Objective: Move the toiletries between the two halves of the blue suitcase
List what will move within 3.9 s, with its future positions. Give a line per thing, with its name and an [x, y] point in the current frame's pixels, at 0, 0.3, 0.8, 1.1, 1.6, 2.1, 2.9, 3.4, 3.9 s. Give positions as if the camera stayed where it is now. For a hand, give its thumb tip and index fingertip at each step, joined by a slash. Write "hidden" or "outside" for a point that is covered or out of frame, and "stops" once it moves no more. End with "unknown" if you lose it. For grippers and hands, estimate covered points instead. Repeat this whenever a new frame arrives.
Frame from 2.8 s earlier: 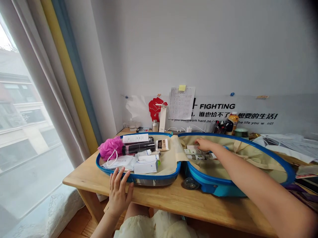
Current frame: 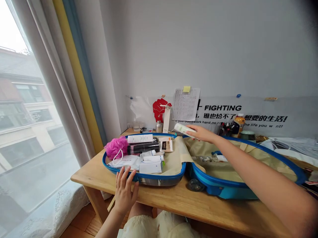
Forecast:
white bottle with pale green label: [184, 130] [147, 152] [145, 158] stops
small clear bottle with white cap: [205, 159] [205, 159] [205, 159] [205, 159] [200, 158] [198, 137] [138, 151] stops
right hand: [185, 133]/[182, 129] [152, 157]/[144, 148] [161, 139]/[158, 137] [192, 151]/[193, 149] [198, 161]/[198, 159] [196, 139]/[196, 138] [146, 147]/[142, 146] [210, 148]/[217, 149] [200, 143]/[201, 142]

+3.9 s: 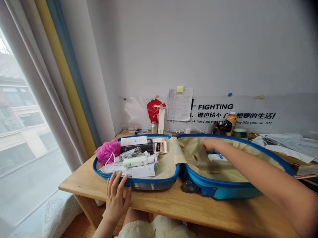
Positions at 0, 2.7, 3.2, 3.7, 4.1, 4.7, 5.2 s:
blue pump bottle: [213, 151] [161, 165] stops
white toothpaste tube: [217, 157] [215, 158] [210, 135] [148, 136] [131, 144] [127, 155] [127, 156]
right hand: [195, 142]/[195, 141] [204, 143]/[203, 141] [208, 133]/[209, 129] [156, 134]/[158, 129] [140, 144]/[141, 137] [142, 156]/[140, 148] [140, 156]/[137, 148]

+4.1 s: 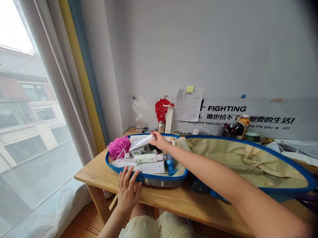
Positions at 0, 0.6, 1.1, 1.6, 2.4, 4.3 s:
white toothpaste tube: [142, 141] [138, 152] [139, 153] [143, 140] stops
right hand: [149, 142]/[150, 135] [151, 153]/[149, 146] [149, 154]/[146, 146] [149, 140]/[150, 137] [202, 156]/[204, 157] [213, 170]/[215, 167]

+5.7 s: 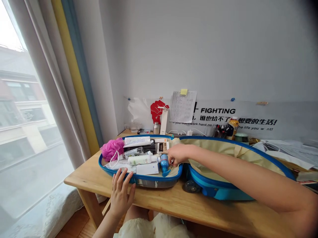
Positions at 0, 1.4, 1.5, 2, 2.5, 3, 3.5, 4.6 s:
blue suitcase: [197, 167] [197, 167] [197, 167] [199, 168] [193, 168] [175, 168] [177, 168] [175, 165]
white toothpaste tube: [137, 141] [137, 141] [137, 141] [137, 141] [137, 141] [137, 141] [137, 141] [124, 133]
left hand: [131, 182]/[131, 172] [132, 182]/[133, 171] [135, 182]/[138, 171] [147, 178]/[149, 174] [134, 176]/[135, 172] [109, 172]/[111, 168] [105, 158]/[107, 160] [120, 134]/[125, 130]
right hand: [176, 166]/[171, 165] [203, 156]/[200, 157] [220, 166]/[216, 164] [237, 187]/[236, 188] [219, 188]/[219, 188] [189, 187]/[187, 186] [235, 188]/[226, 175] [236, 189]/[226, 179]

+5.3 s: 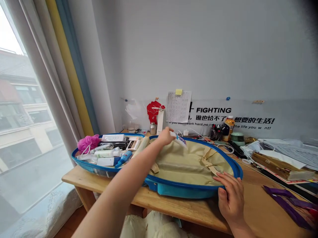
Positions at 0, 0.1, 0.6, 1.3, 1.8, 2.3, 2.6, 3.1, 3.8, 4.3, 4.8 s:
white toothpaste tube: [179, 139] [184, 146] [191, 157] [193, 160] stops
tall black bottle: [115, 145] [115, 145] [115, 145] [115, 145] [115, 145] [115, 145] [115, 145] [124, 143] [142, 129] [190, 169] [179, 177]
left hand: [174, 138]/[172, 132] [180, 142]/[177, 138] [187, 150]/[184, 150] [189, 158]/[186, 156] [130, 130]/[128, 131] [118, 138]/[124, 133] [119, 140]/[123, 135] [122, 150]/[126, 144] [151, 136]/[152, 124] [202, 182]/[202, 165] [180, 185]/[188, 173]

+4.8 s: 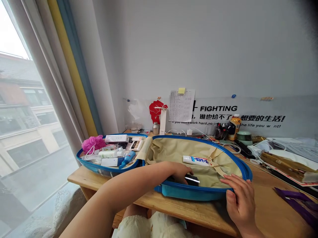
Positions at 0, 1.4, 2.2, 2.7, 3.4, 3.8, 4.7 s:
long white box with printed text: [116, 138] [119, 136] [191, 163] [189, 169] [184, 172] stops
left hand: [185, 186]/[193, 174] [125, 138]/[124, 133] [188, 168]/[197, 153] [190, 176]/[191, 162] [177, 168]/[170, 170] unknown

